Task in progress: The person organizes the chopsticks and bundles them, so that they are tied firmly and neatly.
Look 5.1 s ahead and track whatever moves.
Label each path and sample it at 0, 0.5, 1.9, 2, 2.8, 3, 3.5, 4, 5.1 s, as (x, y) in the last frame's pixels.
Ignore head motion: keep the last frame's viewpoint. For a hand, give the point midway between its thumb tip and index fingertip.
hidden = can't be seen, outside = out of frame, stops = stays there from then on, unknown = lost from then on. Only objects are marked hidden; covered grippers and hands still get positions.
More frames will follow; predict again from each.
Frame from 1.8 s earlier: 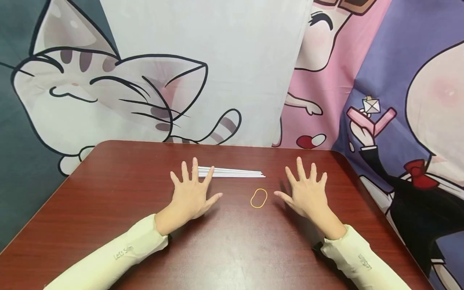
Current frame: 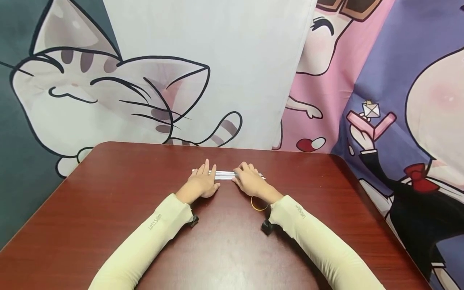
bundle of white chopsticks: (226, 175) (227, 174) (232, 160) (233, 157) (240, 148) (239, 150) (238, 146) (234, 142) (231, 148)
left hand: (216, 175) (216, 176) (215, 162) (216, 156) (216, 143) (216, 143) (214, 139) (207, 136) (212, 140)
right hand: (232, 176) (234, 177) (244, 159) (246, 156) (252, 145) (251, 145) (259, 141) (277, 142) (261, 141)

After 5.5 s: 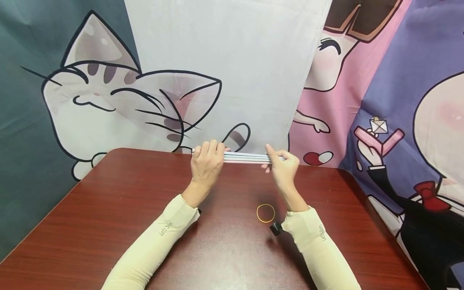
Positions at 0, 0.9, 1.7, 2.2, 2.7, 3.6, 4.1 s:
bundle of white chopsticks: (240, 158) (238, 158) (236, 157) (235, 156) stops
yellow rubber band: (265, 213) (265, 213) (265, 213) (265, 213) (265, 213) (269, 200) (283, 168)
left hand: (222, 148) (216, 148) (214, 148) (214, 147) stops
right hand: (268, 153) (268, 151) (260, 157) (270, 153) (272, 205) (273, 192) (286, 163)

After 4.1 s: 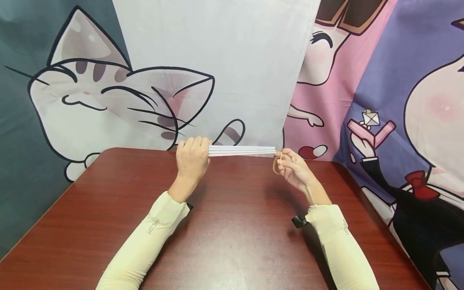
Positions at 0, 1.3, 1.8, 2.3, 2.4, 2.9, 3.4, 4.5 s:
yellow rubber band: (278, 164) (251, 153) (239, 153) (238, 160) (239, 162) (244, 168) (256, 163) (269, 154)
right hand: (280, 158) (248, 155) (237, 156) (233, 163) (233, 167) (242, 170) (256, 161) (270, 145)

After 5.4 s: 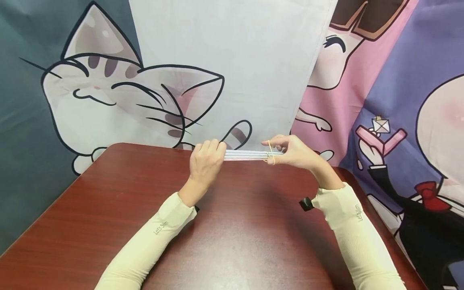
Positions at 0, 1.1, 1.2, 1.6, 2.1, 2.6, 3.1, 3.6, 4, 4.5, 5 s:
yellow rubber band: (271, 153) (253, 179) (255, 178) (271, 173) (280, 166) (279, 161) (276, 155) (266, 158) (266, 160) (262, 161) (261, 160)
right hand: (264, 153) (242, 187) (243, 191) (265, 175) (284, 161) (279, 150) (268, 154) (272, 156) (272, 162) (259, 164) (263, 162)

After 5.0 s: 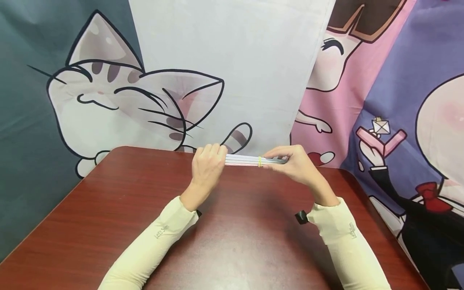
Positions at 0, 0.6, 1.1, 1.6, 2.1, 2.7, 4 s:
bundle of white chopsticks: (244, 160) (246, 162) (245, 161) (246, 164) (246, 166) (248, 167) (244, 179)
yellow rubber band: (260, 162) (257, 163) (256, 162) (253, 164) (251, 166) (252, 167) (246, 179)
left hand: (218, 153) (221, 155) (222, 154) (222, 156) (223, 157) (224, 158) (229, 177)
right hand: (262, 164) (254, 166) (255, 166) (258, 166) (250, 168) (262, 169) (265, 177)

